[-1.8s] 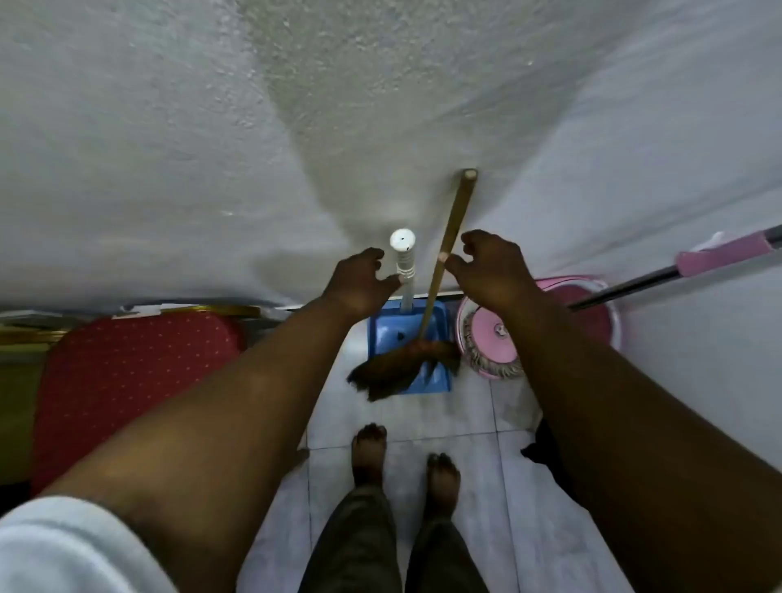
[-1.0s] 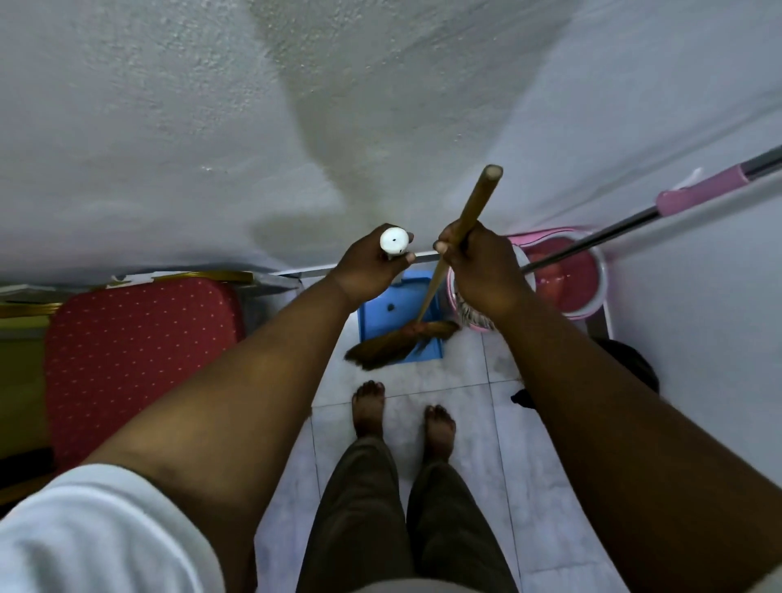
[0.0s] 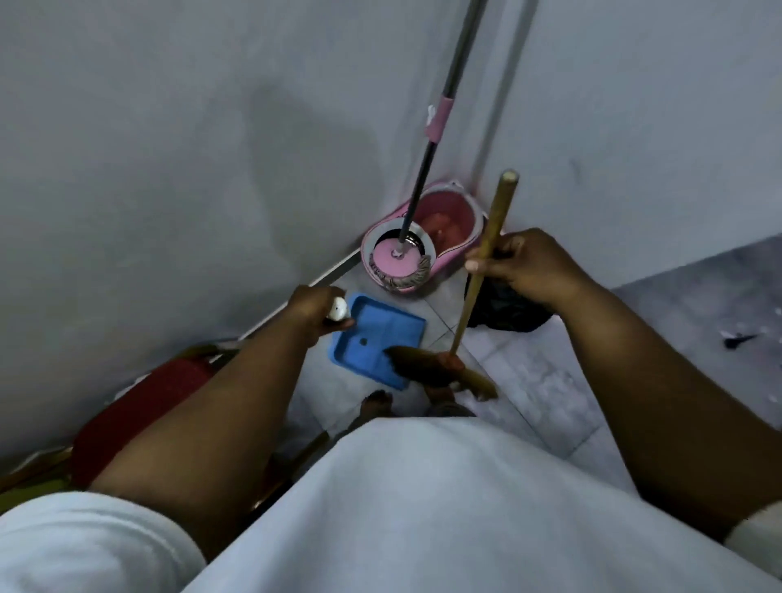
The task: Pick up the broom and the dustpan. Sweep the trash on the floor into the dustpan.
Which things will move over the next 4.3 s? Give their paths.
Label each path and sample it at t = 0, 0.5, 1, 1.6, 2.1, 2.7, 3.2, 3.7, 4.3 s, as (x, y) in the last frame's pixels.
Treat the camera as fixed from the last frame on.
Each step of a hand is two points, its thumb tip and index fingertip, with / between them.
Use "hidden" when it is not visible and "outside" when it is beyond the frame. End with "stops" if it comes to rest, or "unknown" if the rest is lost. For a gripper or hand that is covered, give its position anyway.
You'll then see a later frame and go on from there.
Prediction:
straw broom with wooden handle: (459, 336) (529, 439) (641, 575) outside outside outside outside outside outside
blue dustpan with white handle: (373, 340) (438, 392) (540, 472) outside outside outside outside outside outside
left hand: (348, 287)/(345, 298) (415, 371)/(414, 376) (516, 461)/(507, 458) (622, 576)/(607, 563) outside outside outside outside outside
right hand: (467, 268)/(468, 263) (611, 476)/(611, 477) outside outside outside outside outside outside outside

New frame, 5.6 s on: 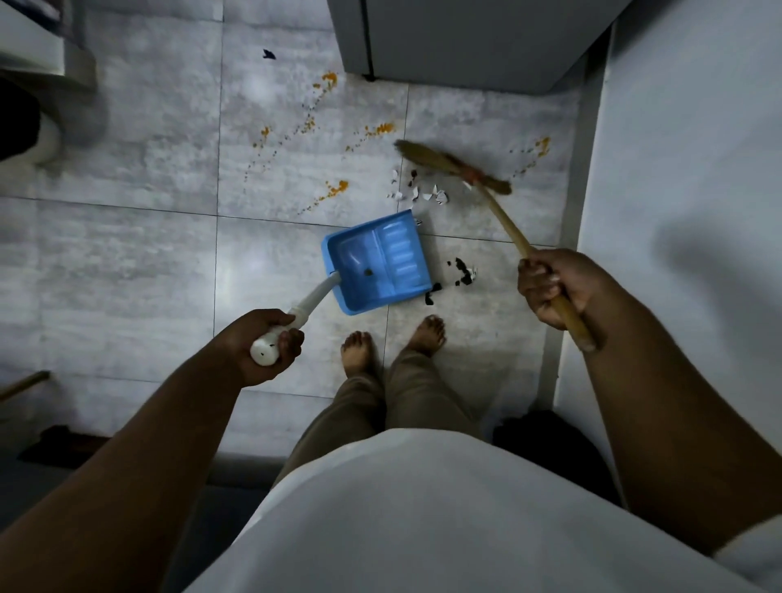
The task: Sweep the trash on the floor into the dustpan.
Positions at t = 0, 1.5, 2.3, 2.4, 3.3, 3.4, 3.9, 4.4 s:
straw broom with wooden handle: (492, 204) (452, 341) (438, 355) (451, 347) (438, 403) (435, 400) (363, 378) (393, 425)
blue dustpan with white handle: (375, 264) (300, 337) (265, 363) (269, 352) (265, 338) (271, 333) stops
pile of black and white paper scraps: (440, 226) (412, 287) (412, 283) (407, 283) (407, 283) (407, 283) (364, 304) (331, 333)
left hand: (295, 322)/(303, 330) (218, 390)/(229, 396) (175, 432)/(197, 414) (179, 413)/(197, 405) (174, 351)/(197, 346) (181, 340)/(196, 342) (192, 328)/(204, 341) (186, 332)/(195, 345)
right hand: (524, 256)/(530, 262) (492, 398)/(495, 415) (480, 410)/(483, 429) (496, 415)/(498, 434) (441, 465)/(441, 486) (437, 451)/(440, 471) (379, 456)/(372, 473) (394, 477)/(394, 495)

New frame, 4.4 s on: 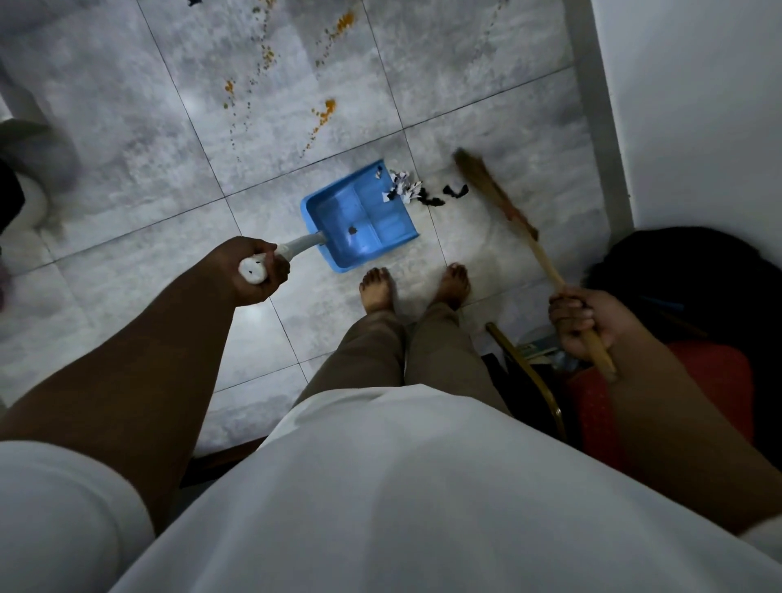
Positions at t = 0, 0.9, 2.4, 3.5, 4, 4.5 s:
straw broom with wooden handle: (530, 240) (477, 228) (448, 211) (382, 244) (393, 228) (374, 284)
blue dustpan with white handle: (358, 219) (345, 237) (308, 262) (293, 269) stops
pile of black and white paper scraps: (418, 191) (362, 214) (318, 240) (302, 249) (298, 250) (295, 279)
left hand: (276, 252)/(290, 265) (265, 280)/(283, 289) (214, 336)/(246, 331) (221, 336)/(242, 340) (225, 342)/(246, 342) (249, 339)/(264, 335)
right hand: (553, 291)/(567, 299) (514, 281)/(526, 290) (505, 262)/(510, 274) (440, 284)/(445, 295) (471, 274)/(473, 288) (471, 331)/(480, 344)

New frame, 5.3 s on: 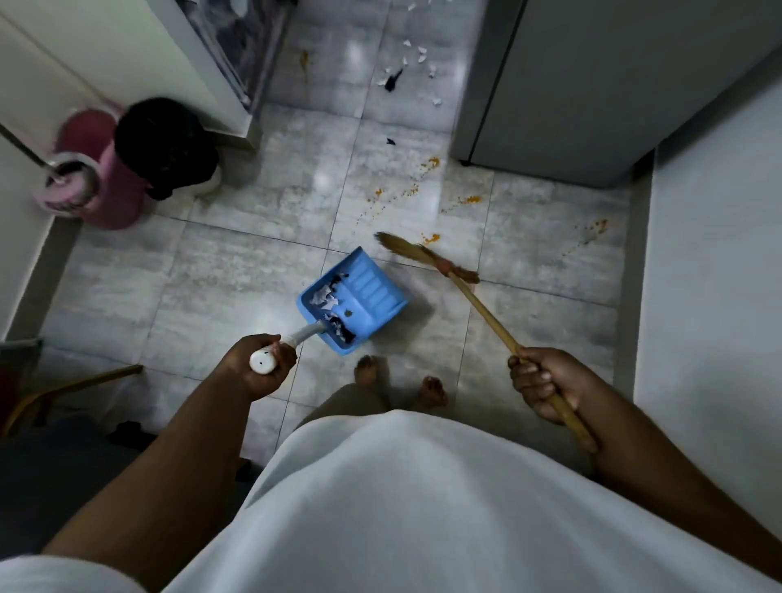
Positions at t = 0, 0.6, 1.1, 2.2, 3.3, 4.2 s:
straw broom with wooden handle: (470, 297) (368, 216) (304, 139) (304, 6) outside outside
blue dustpan with white handle: (351, 302) (275, 246) (216, 172) outside outside outside
pile of black and white paper scraps: (331, 311) (255, 257) (196, 181) outside outside outside
pile of black and white paper scraps: (403, 68) (403, 68) (403, 68) (403, 68) (403, 68) (409, 13)
left hand: (279, 339)/(295, 346) (210, 286)/(226, 295) (159, 209)/(168, 215) outside/(148, 2) outside outside
right hand: (513, 350)/(519, 361) (412, 262)/(409, 264) (345, 182)/(337, 180) (320, 41)/(313, 27) outside outside

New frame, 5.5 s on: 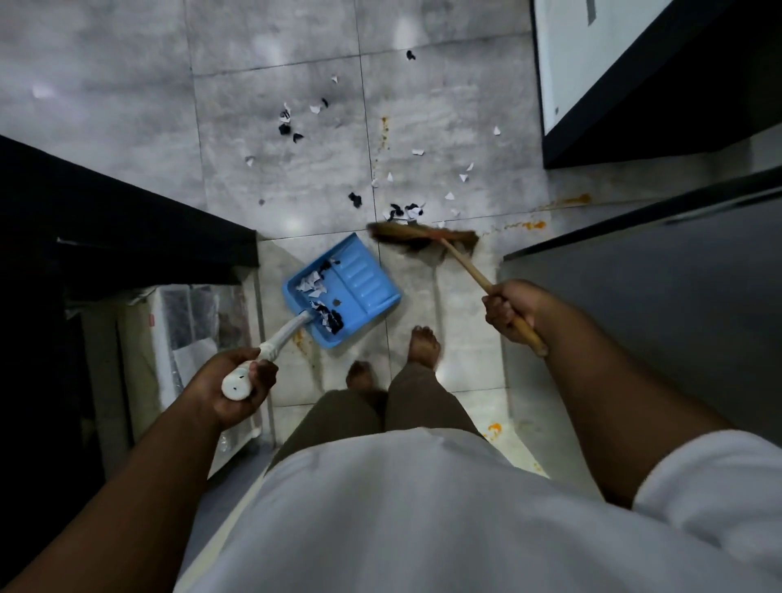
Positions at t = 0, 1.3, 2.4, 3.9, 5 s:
straw broom with wooden handle: (461, 258) (530, 72) (448, 146) (385, 183) (384, 210)
blue dustpan with white handle: (340, 291) (376, 179) (318, 211) (300, 235) (307, 236)
pile of black and white paper scraps: (319, 301) (357, 185) (301, 223) (285, 247) (290, 243)
pile of black and white paper scraps: (407, 212) (417, 144) (387, 161) (351, 187) (334, 211)
left hand: (264, 353)/(274, 358) (296, 240)/(309, 255) (263, 263)/(277, 277) (248, 289)/(264, 294) (247, 283)/(261, 293)
right hand: (485, 296)/(493, 301) (538, 115)/(547, 111) (492, 191)/(493, 189) (456, 225)/(456, 225) (461, 262)/(462, 273)

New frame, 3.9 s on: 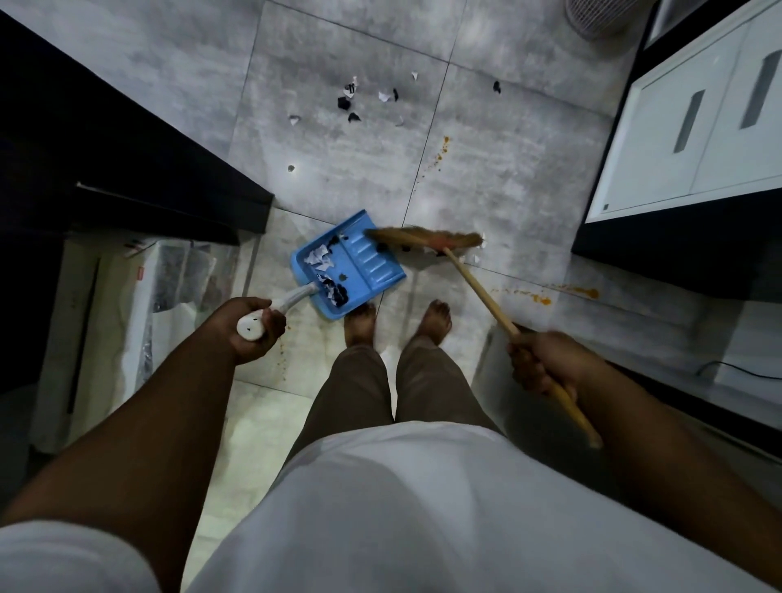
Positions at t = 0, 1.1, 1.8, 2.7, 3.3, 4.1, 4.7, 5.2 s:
straw broom with wooden handle: (464, 270) (452, 297) (421, 325) (447, 323) (432, 354) (531, 271) (644, 87) (590, 8)
blue dustpan with white handle: (346, 267) (353, 269) (341, 272) (340, 274) (345, 278) (356, 213) (460, 60) (448, 29)
pile of black and white paper scraps: (326, 273) (333, 270) (322, 272) (322, 274) (327, 281) (338, 225) (441, 69) (434, 40)
pile of black and white paper scraps: (422, 248) (396, 267) (364, 274) (349, 268) (339, 267) (351, 208) (425, 89) (423, 68)
left hand: (273, 304)/(288, 315) (275, 297)/(284, 312) (257, 298)/(268, 312) (246, 298)/(260, 312) (259, 310)/(267, 320) (268, 255)/(281, 262) (367, 84)/(361, 131) (367, 64)/(367, 124)
right hand: (516, 344)/(523, 354) (509, 385)/(510, 400) (470, 405)/(474, 423) (498, 409)/(498, 422) (487, 444)/(489, 462) (569, 377)/(573, 393) (662, 155)/(677, 162) (586, 53)/(606, 42)

